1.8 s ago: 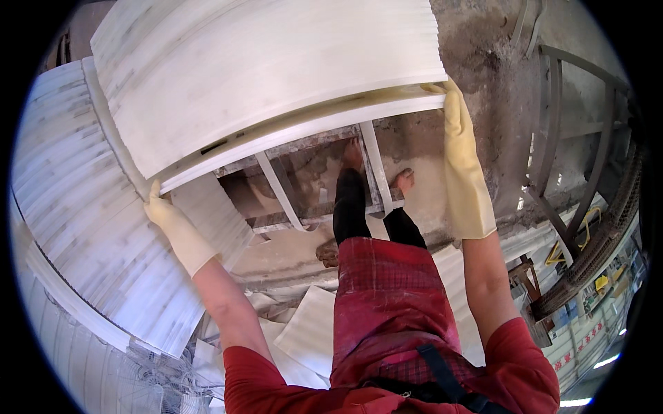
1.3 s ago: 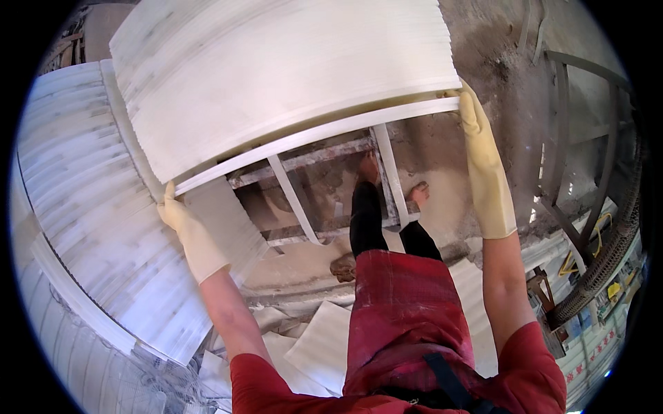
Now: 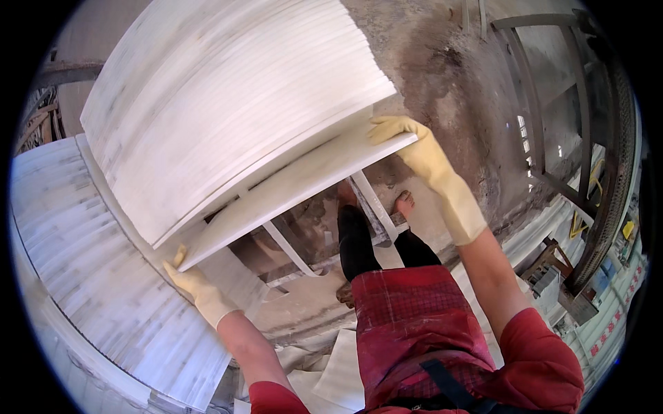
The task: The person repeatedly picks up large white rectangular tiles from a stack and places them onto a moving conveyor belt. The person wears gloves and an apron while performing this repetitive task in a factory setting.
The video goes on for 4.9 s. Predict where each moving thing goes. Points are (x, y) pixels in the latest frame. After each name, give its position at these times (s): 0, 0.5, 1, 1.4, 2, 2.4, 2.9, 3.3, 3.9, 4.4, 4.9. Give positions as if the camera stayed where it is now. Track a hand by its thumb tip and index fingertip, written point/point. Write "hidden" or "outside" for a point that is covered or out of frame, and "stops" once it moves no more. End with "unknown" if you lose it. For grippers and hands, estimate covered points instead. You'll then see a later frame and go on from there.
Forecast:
white marble tile with brown veins: (295, 188) (382, 253) (512, 344) (597, 299) (626, 235) (623, 207) (585, 170) (615, 186) (619, 191) (616, 181) (626, 167)
left hand: (168, 260)/(177, 250) (220, 291)/(235, 296) (197, 273)/(225, 297) unknown
right hand: (392, 143)/(386, 136) (509, 181)/(499, 192) (595, 300)/(587, 313) (593, 304)/(589, 309) (605, 298)/(608, 296) (610, 286)/(616, 271) (610, 258)/(614, 247) (615, 263)/(615, 258) (577, 274)/(575, 263) (580, 265)/(577, 252) (563, 253)/(561, 241)

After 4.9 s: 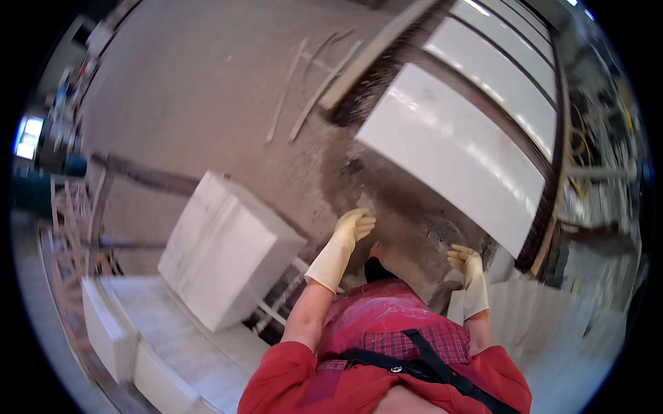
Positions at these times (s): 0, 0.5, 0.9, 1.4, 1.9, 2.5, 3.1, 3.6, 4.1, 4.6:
plain white marble tile: hidden hidden (262, 283) (264, 282) (281, 293) (320, 297) (360, 281) (418, 242) (452, 202) (447, 198)
left hand: (359, 213)/(366, 210) (267, 316)/(271, 317) (228, 330)/(233, 332) (212, 325)/(219, 329) (226, 338)/(228, 335) (260, 346)/(262, 342) (253, 301)/(254, 298) (305, 193)/(301, 188) (386, 114)/(383, 112) (390, 87)/(381, 100)
right hand: (460, 252)/(454, 246) (384, 265)/(380, 263) (316, 248)/(315, 240) (291, 241)/(297, 232) (296, 255)/(290, 253) (331, 252)/(335, 257) (452, 245)/(447, 255) (510, 266)/(509, 264) (526, 261)/(531, 248) (533, 235)/(540, 217)

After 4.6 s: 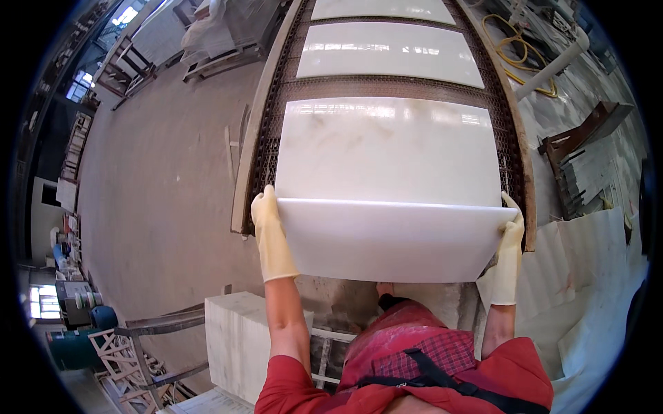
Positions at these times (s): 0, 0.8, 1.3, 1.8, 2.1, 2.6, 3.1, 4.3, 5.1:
plain white marble tile: (392, 240) (387, 233) (390, 228) (386, 229) (386, 242) (389, 243) (386, 242) (391, 226) (391, 217)
left hand: (270, 187)/(274, 199) (284, 252)/(282, 256) (285, 253)/(288, 261) (282, 255)/(285, 263) (281, 265)/(282, 272) (279, 264)/(279, 273) (279, 263)/(278, 271) (280, 256)/(280, 263) (279, 248)/(280, 256)
right hand: (502, 226)/(504, 197) (501, 184)/(503, 179) (509, 245)/(507, 253) (501, 252)/(491, 256) (495, 268)/(483, 272) (495, 271)/(487, 275) (495, 272)/(488, 276) (493, 254)/(489, 259) (497, 251)/(493, 256)

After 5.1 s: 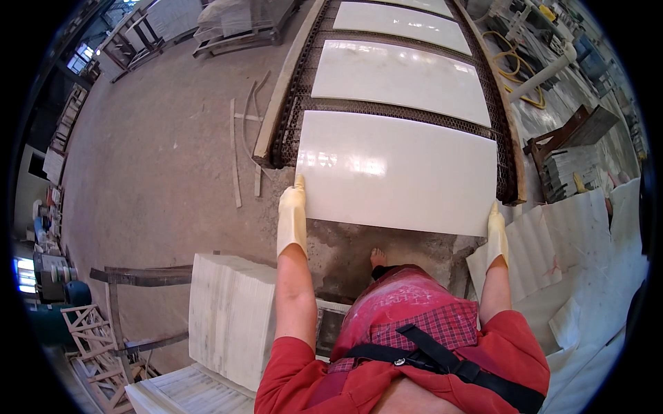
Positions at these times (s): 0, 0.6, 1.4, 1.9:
left hand: (300, 174)/(295, 191) (298, 186)/(295, 201) (288, 187)/(296, 190) (295, 233)/(307, 226)
right hand: (494, 200)/(490, 211) (495, 197)/(491, 210) (486, 242)/(472, 244) (420, 245)/(415, 250)

